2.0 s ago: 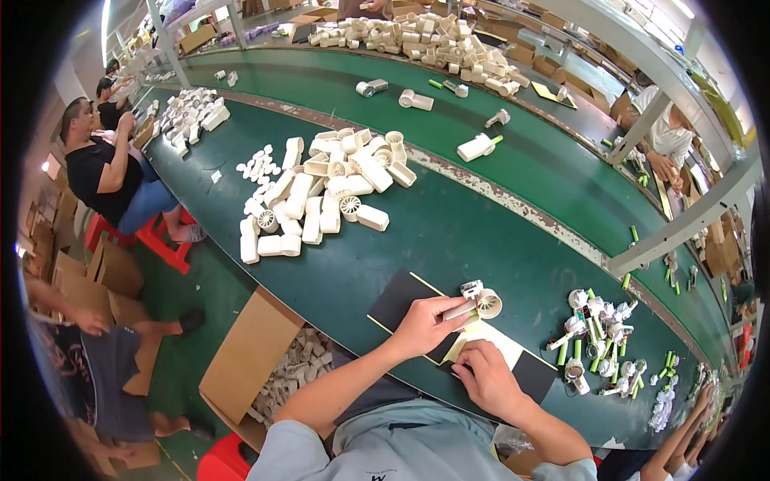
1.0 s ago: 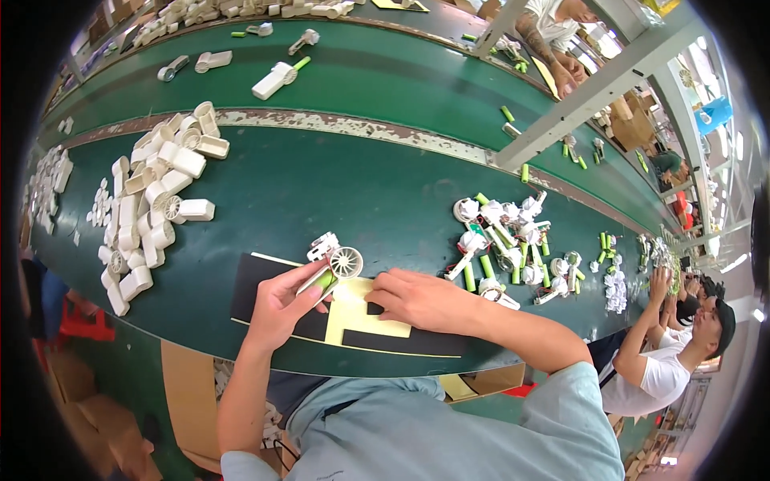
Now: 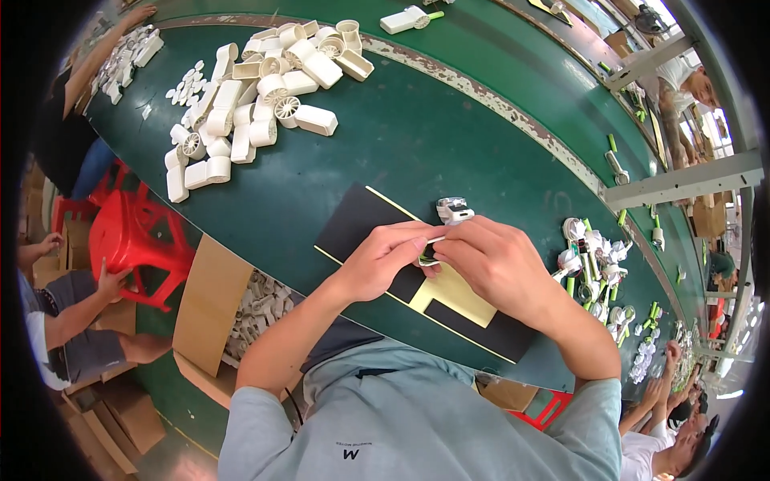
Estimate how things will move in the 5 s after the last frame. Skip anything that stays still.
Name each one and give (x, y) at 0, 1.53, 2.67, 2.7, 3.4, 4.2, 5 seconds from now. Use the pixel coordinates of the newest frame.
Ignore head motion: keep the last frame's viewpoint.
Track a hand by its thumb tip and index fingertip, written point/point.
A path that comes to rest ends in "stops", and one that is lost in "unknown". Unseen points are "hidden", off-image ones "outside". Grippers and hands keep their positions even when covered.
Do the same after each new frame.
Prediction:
white fan housing shell: (433, 249) (460, 279) (469, 284) (472, 282) (473, 303) (495, 298) (596, 125)
silver fan front with wired green battery: (454, 212) (462, 262) (466, 301) (467, 299) (475, 291) (491, 282) (587, 130)
left hand: (426, 238)/(451, 229) (464, 290)/(464, 267) (474, 314)/(484, 272) (477, 312)/(478, 270) (465, 259)/(465, 309) (471, 323)/(477, 283) (334, 144)/(352, 97)
right hand: (455, 263)/(451, 250) (483, 265)/(478, 236) (505, 250)/(482, 258) (506, 250)/(485, 259) (506, 290)/(495, 271) (551, 280)/(510, 273) (585, 130)/(598, 125)

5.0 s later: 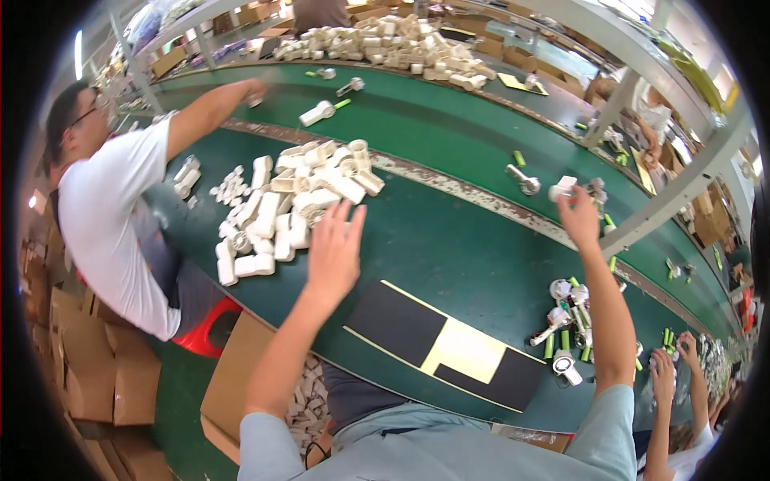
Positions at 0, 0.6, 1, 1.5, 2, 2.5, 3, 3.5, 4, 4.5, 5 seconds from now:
white fan housing shell: (563, 189) (548, 174) stops
silver fan front with wired green battery: (558, 195) (546, 169) stops
white fan housing shell: hidden (409, 287) (446, 329) (433, 332) (435, 341) (424, 321) (434, 333) (437, 318) (438, 321) (436, 318) (423, 321)
silver fan front with wired green battery: (523, 180) (523, 175) (442, 284) (460, 306) (455, 314) (466, 311) (464, 316) (462, 307) (464, 307) (458, 306) hidden
small black foam pad: hidden hidden hidden hidden hidden hidden (442, 367) (446, 378) (467, 347) (470, 354) (421, 319)
left hand: (350, 248)/(361, 212) (405, 283)/(404, 251) (437, 337)/(429, 290) (433, 351)/(432, 322) (402, 319)/(434, 326) (389, 308)/(421, 312) (430, 335)/(437, 321) (429, 322)/(437, 307) (430, 320)/(439, 311) (426, 313)/(438, 309) (418, 308)/(436, 312)
right hand: (553, 197)/(566, 188) (505, 184)/(507, 173) (482, 280)/(464, 274) (506, 303)/(487, 296) (498, 303)/(473, 295) (508, 304)/(488, 296) (479, 345)/(480, 335) (453, 383)/(456, 373) (472, 362)/(478, 342) (473, 372)/(480, 346) (435, 328)/(435, 313)

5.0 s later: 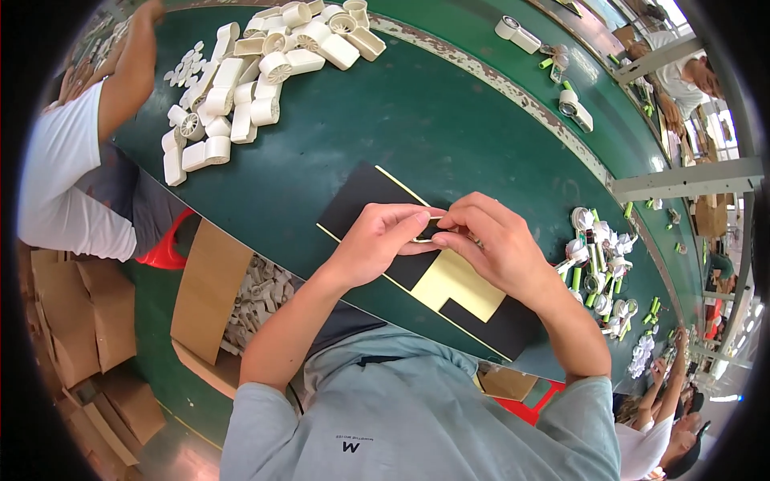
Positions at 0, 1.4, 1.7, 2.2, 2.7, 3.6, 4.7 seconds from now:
white fan housing shell: (427, 228) (437, 236) (446, 233) (440, 235) (448, 244) (452, 254) (452, 251)
silver fan front with wired green battery: hidden hidden (484, 236) (489, 239) (478, 229) (462, 232) (460, 231)
small black foam pad: (431, 228) hidden (434, 233) (439, 236) (444, 240) hidden hidden
left hand: (425, 211)/(445, 219) (427, 228)/(446, 223) (425, 231)/(444, 220) (437, 237)/(447, 217) (452, 251)/(456, 235) (458, 255)/(454, 231) (458, 243)/(452, 218)
right hand: (446, 242)/(448, 222) (445, 241)/(440, 232) (488, 228)/(479, 198) (489, 254)/(501, 219) (486, 244)/(491, 214) (492, 253)/(490, 223) (487, 246)/(489, 222)

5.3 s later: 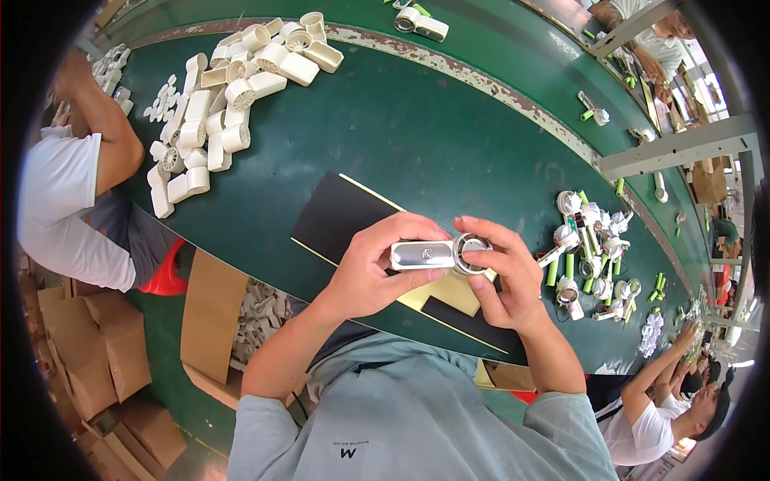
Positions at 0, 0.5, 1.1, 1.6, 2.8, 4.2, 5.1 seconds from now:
white fan housing shell: (436, 263) (432, 252) (439, 258) (450, 263) (469, 283) (572, 98) (572, 98)
silver fan front with wired green battery: (439, 254) (435, 237) (433, 283) (446, 286) (470, 264) (562, 100) (562, 100)
silver fan front with wired green battery: (593, 108) (593, 108) (593, 108) (593, 108) (593, 108) (593, 108) (498, 222)
white fan housing shell: hidden hidden hidden hidden hidden (314, 48) (358, 73)
left hand: (441, 274)/(442, 239) (442, 258)/(437, 227) (443, 293)/(449, 260) (455, 291)/(453, 239) (466, 306)/(465, 259) (332, 82)/(304, 45) (399, 188)/(439, 218)
right hand: (468, 270)/(467, 250) (473, 251)/(466, 225) (469, 260)/(455, 229) (491, 246)/(474, 224) (530, 253)/(504, 248) (531, 74)/(543, 55) (516, 250)/(526, 211)

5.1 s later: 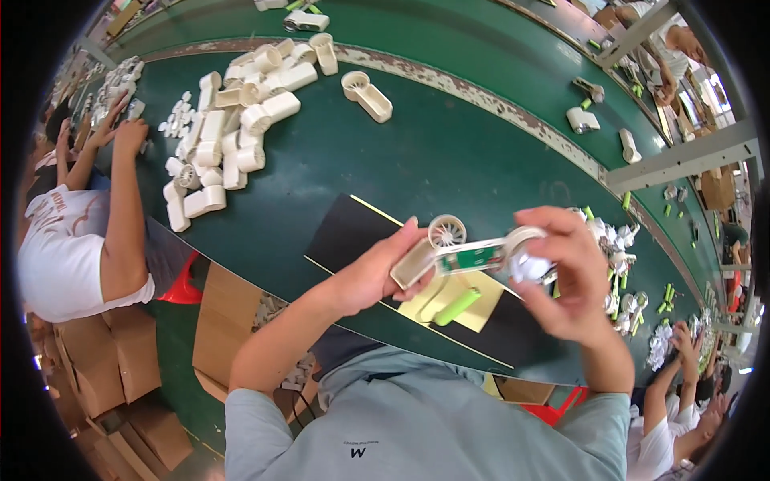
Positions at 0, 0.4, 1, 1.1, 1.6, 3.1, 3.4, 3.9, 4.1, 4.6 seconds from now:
white fan housing shell: (427, 251) (434, 284) (439, 289) (431, 273) (431, 258) (418, 274) (416, 277) (438, 274) (442, 273) (442, 304)
silver fan front with wired green battery: (493, 255) (486, 264) (485, 260) (469, 249) (457, 228) (444, 227) (441, 226) (445, 239) (446, 246) (447, 271)
small black foam pad: hidden hidden (442, 326) (442, 326) (448, 331) (414, 275) (410, 276) (422, 277) (424, 278) (420, 303)
left hand: (408, 213)/(447, 241) (438, 276)/(463, 265) (434, 291)/(448, 270) (432, 277)/(445, 263) (435, 262)/(444, 244) (405, 284)/(439, 248) (414, 282)/(443, 255) (415, 280)/(447, 255) (423, 273)/(448, 257) (435, 321)/(454, 295)
right hand: (518, 274)/(526, 239) (512, 281)/(511, 272) (522, 268)/(510, 250) (516, 268)/(508, 248) (452, 339)/(458, 324) (439, 285)/(433, 270) (437, 282)/(430, 270) (475, 239)/(464, 225) (474, 232)/(458, 209) (463, 287)/(431, 263)

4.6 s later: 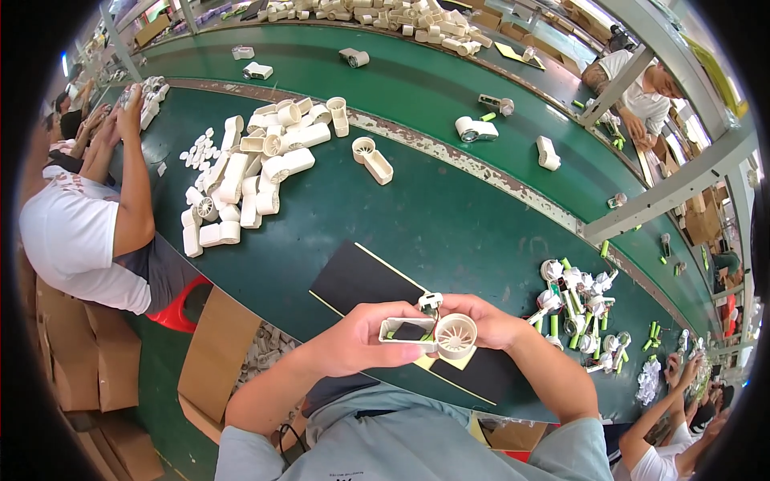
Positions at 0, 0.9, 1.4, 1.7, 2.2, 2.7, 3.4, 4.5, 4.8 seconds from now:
white fan housing shell: (427, 334) (414, 330) (411, 328) (435, 323) (437, 336) (431, 322) (445, 341) (499, 147) (489, 108)
silver fan front with wired green battery: (431, 302) (420, 314) (416, 317) (441, 338) (432, 355) (438, 316) (442, 327) (492, 151) (484, 109)
silver fan front with wired green battery: (617, 201) (617, 201) (617, 201) (617, 201) (617, 201) (617, 201) (617, 201) (617, 201) (583, 146)
left hand: (421, 346)/(438, 327) (424, 330)/(416, 317) (417, 334)/(411, 311) (433, 345)/(432, 313) (446, 357)/(435, 320) (429, 310)/(434, 319) (448, 360)/(439, 320) (397, 193)/(387, 157) (388, 191)/(375, 180)
right hand: (446, 324)/(418, 305) (441, 325)/(439, 303) (438, 331)/(435, 306) (466, 293)/(448, 293) (472, 293)/(450, 313) (471, 293)/(455, 286) (494, 308)/(462, 312) (503, 153)/(506, 154) (550, 154)/(551, 144)

